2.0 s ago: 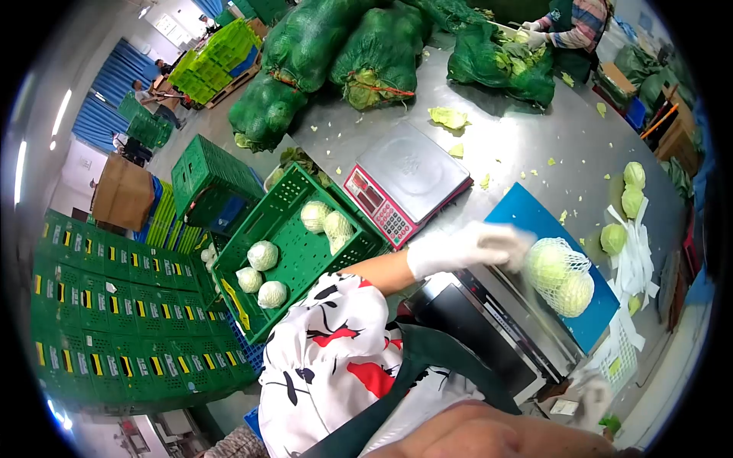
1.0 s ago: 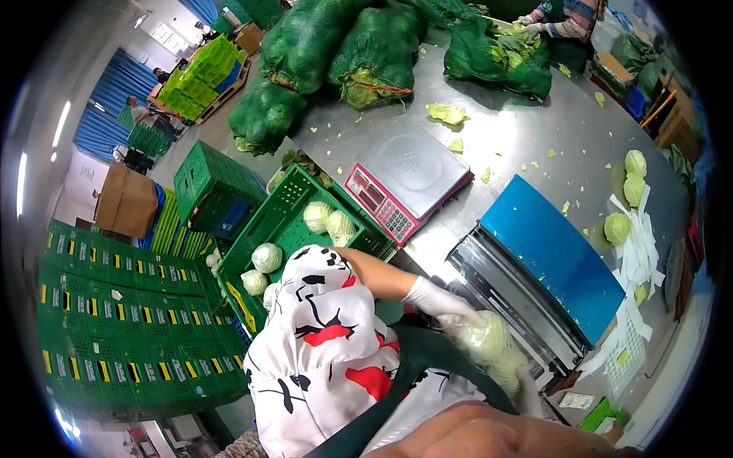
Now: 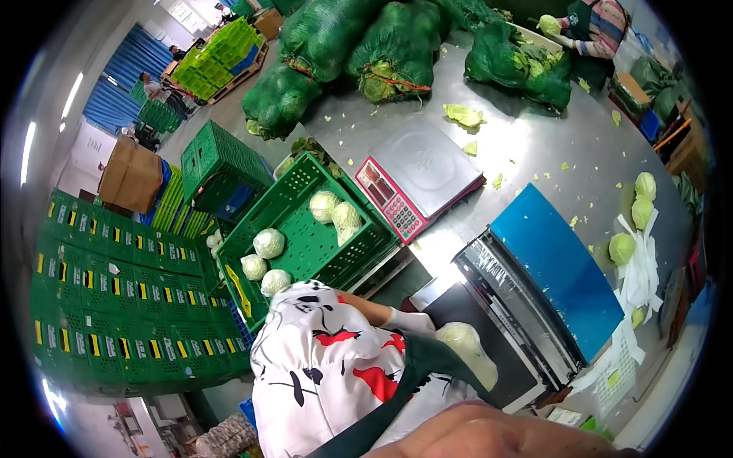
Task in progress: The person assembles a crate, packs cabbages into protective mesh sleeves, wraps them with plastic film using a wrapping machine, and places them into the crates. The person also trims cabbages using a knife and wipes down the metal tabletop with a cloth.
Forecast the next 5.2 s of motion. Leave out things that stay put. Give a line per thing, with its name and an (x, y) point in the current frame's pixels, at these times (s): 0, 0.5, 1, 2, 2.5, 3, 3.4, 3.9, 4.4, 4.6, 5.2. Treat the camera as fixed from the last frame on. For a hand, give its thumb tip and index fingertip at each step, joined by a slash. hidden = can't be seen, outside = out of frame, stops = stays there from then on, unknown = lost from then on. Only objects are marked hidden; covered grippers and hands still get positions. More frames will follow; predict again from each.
pair of cabbages in white mesh: (467, 353) (478, 364) (408, 259) (325, 245) hidden hidden hidden (327, 240) stops
pale green cabbage: hidden hidden (404, 135) (404, 135) (404, 135) (662, 243) (673, 214) (480, 150) (453, 153) (437, 146) (427, 152)
white foam mesh sleeve: hidden hidden hidden hidden hidden hidden (639, 260) (656, 273) (579, 325) (528, 342) (517, 242)
sheet of clear plastic film: (467, 353) (478, 364) (410, 259) (327, 246) hidden hidden hidden hidden hidden hidden hidden
left hand: (441, 332)/(437, 339) (491, 325)/(502, 338) (344, 245)/(389, 230) (325, 238)/(329, 242) (480, 176)/(474, 149) (602, 255)/(616, 221) (616, 185)/(614, 206) (464, 166)/(438, 135) (446, 177)/(431, 143) (458, 192)/(446, 155) (463, 224)/(469, 227)
right hand: (535, 378)/(528, 369) (519, 366)/(511, 355) (449, 285)/(446, 265) (403, 288)/(414, 272) (597, 306)/(601, 299) (651, 275)/(651, 272) (637, 255)/(638, 249) (677, 271)/(690, 268) (597, 245)/(594, 235) (521, 244)/(515, 231) (482, 257)/(481, 246)

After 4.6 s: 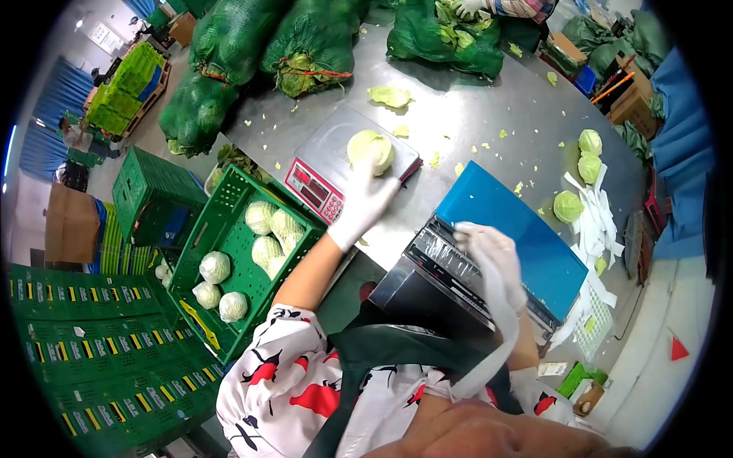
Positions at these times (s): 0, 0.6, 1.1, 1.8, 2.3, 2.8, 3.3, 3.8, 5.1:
pale green cabbage: (370, 152) (359, 155) (374, 150) (359, 142) (352, 148) (349, 148) (352, 145) stops
white foam mesh sleeve: (499, 326) (466, 230) (549, 270) (530, 234) (535, 238) stops
brown cloth: (542, 342) (542, 342) (542, 342) (542, 342) (542, 342) (544, 334) (568, 336) (564, 337) (550, 315)
knife with wooden handle: hidden hidden hidden hidden hidden hidden hidden (548, 336) (404, 123)
left hand: (398, 189)/(380, 151) (410, 228)/(417, 229) (387, 173)/(366, 130) (372, 153)/(352, 127) (362, 148)/(335, 129) (365, 156)/(338, 127) (369, 152)/(346, 124) (370, 153)/(346, 125) (372, 159)/(336, 130)
right hand: (476, 238)/(467, 225) (436, 255)/(432, 243) (507, 249)/(500, 245) (551, 262)/(567, 269) (565, 352)/(562, 355) (552, 326)/(552, 327) (567, 327)/(571, 323) (560, 350)/(561, 347) (402, 149)/(405, 140)

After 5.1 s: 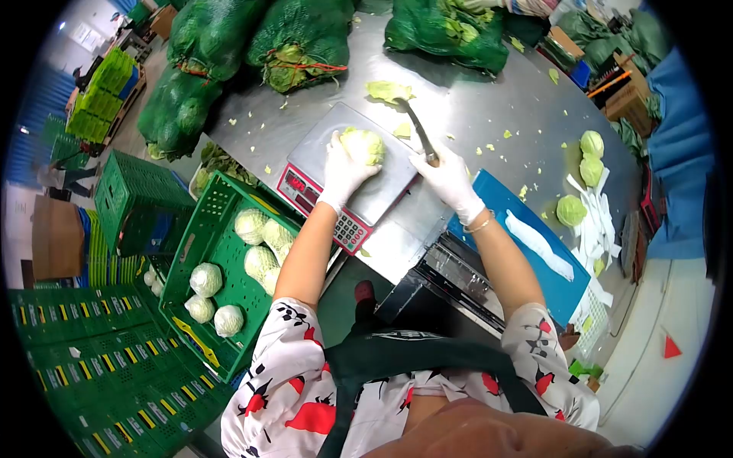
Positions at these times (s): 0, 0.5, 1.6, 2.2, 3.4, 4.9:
pale green cabbage: (362, 149) (360, 145) (339, 166) (352, 169) (356, 164) (506, 316)
white foam mesh sleeve: (538, 245) (538, 245) (538, 245) (538, 245) (534, 256) (537, 326)
knife with wooden handle: (419, 131) (363, 143) (362, 123) (431, 77) (435, 179) (435, 179)
left hand: (378, 166)/(336, 133) (377, 162)/(352, 134) (340, 172)/(333, 153) (365, 185)/(327, 147) (379, 175)/(328, 146) (505, 329)/(515, 330)
right hand: (417, 160)/(419, 148) (374, 149)/(373, 128) (357, 151)/(367, 127) (410, 99)/(417, 93) (530, 229)/(540, 206) (536, 319)/(535, 294)

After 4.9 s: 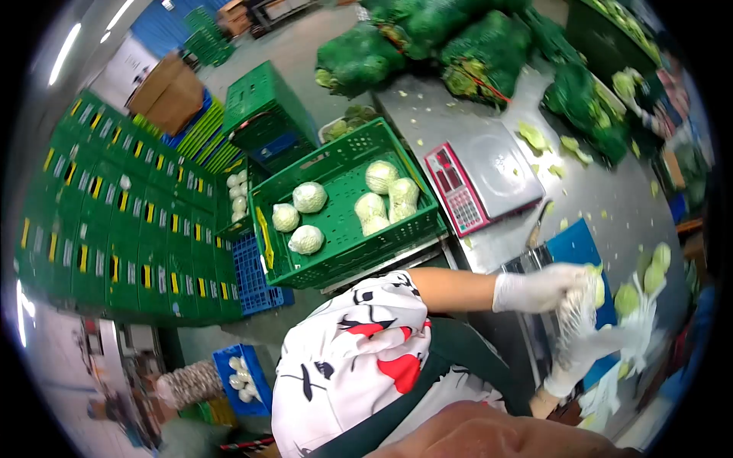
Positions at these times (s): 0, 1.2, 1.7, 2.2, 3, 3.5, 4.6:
pale green cabbage: (584, 287) (582, 295) (591, 309) (593, 307) (593, 307) (572, 332) (472, 365)
white foam mesh sleeve: (590, 332) (603, 290) (605, 304) (601, 302) (601, 302) (571, 331) (472, 364)
sheet of clear plastic film: hidden hidden hidden hidden (617, 302) (572, 332) (472, 365)
left hand: (584, 291)/(589, 298) (599, 259)/(601, 280) (612, 277)/(619, 282) (578, 270)/(583, 252) (588, 298)/(616, 247) (575, 330)/(568, 316) (467, 346)/(460, 350)
right hand: (584, 340)/(588, 324) (626, 297)/(608, 300) (597, 307)/(616, 315) (596, 333)/(609, 347) (612, 355)/(624, 342) (582, 342)/(577, 335) (467, 384)/(466, 387)

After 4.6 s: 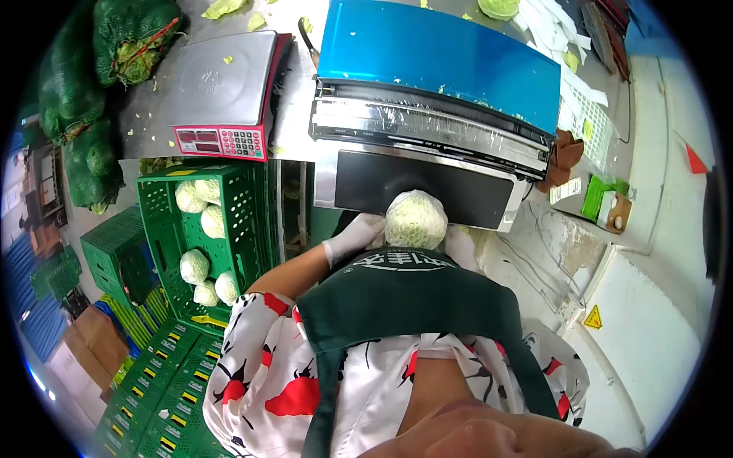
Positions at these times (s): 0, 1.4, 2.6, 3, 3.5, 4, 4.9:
pale green cabbage: (416, 221) (202, 257) hidden hidden hidden hidden hidden
white foam mesh sleeve: (416, 219) (202, 257) hidden hidden hidden hidden hidden
pale green cabbage: hidden hidden outside outside (477, 62) stops
white foam mesh sleeve: hidden hidden (566, 59) (552, 58) (610, 35) (597, 190) (507, 158)
sheet of clear plastic film: (416, 221) (200, 258) hidden hidden hidden hidden hidden
left hand: (386, 223)/(387, 229) (183, 263)/(192, 245) outside outside (493, 55)/(469, 29) (513, 114)/(521, 83) (427, 129)/(449, 126)
right hand: (435, 234)/(439, 234) (339, 158)/(336, 142) (572, 89)/(577, 82) (538, 52)/(538, 47) (640, 33)/(640, 27) (531, 82)/(538, 79) (528, 158)/(513, 143)

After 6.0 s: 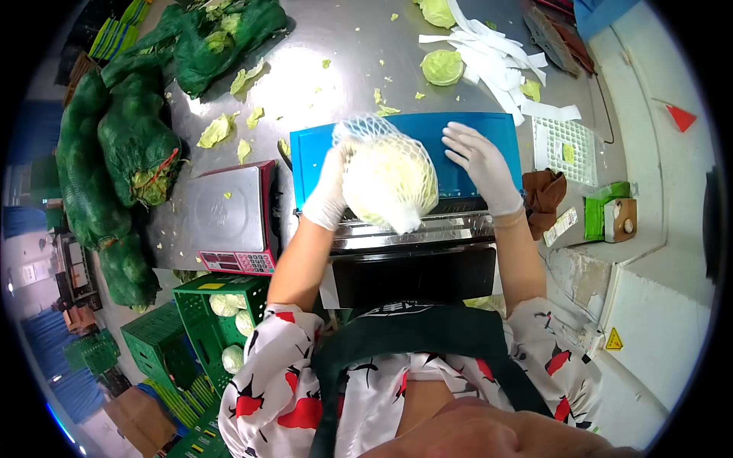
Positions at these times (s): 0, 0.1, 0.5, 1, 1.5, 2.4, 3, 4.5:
pale green cabbage: (389, 180) (390, 173) (406, 182) (428, 180) (428, 180) (417, 314) (408, 292) (229, 346)
white foam mesh sleeve: (387, 169) (387, 162) (403, 164) (428, 173) (428, 173) (417, 309) (408, 289) (229, 346)
sheet of clear plastic film: hidden hidden hidden (395, 238) (419, 286) (405, 295) (406, 296) (229, 347)
left hand: (363, 146)/(385, 142) (363, 134)/(382, 129) (317, 161)/(307, 143) (327, 244)/(292, 220) (308, 293)/(310, 257) (398, 305)/(406, 306) (354, 314)/(362, 299) (219, 354)/(225, 340)
right hand: (463, 141)/(446, 129) (443, 158)/(440, 132) (420, 197)/(448, 159) (474, 228)/(502, 217) (536, 300)/(533, 283) (436, 302)/(422, 289) (461, 302)/(459, 301) (527, 213)/(544, 204)

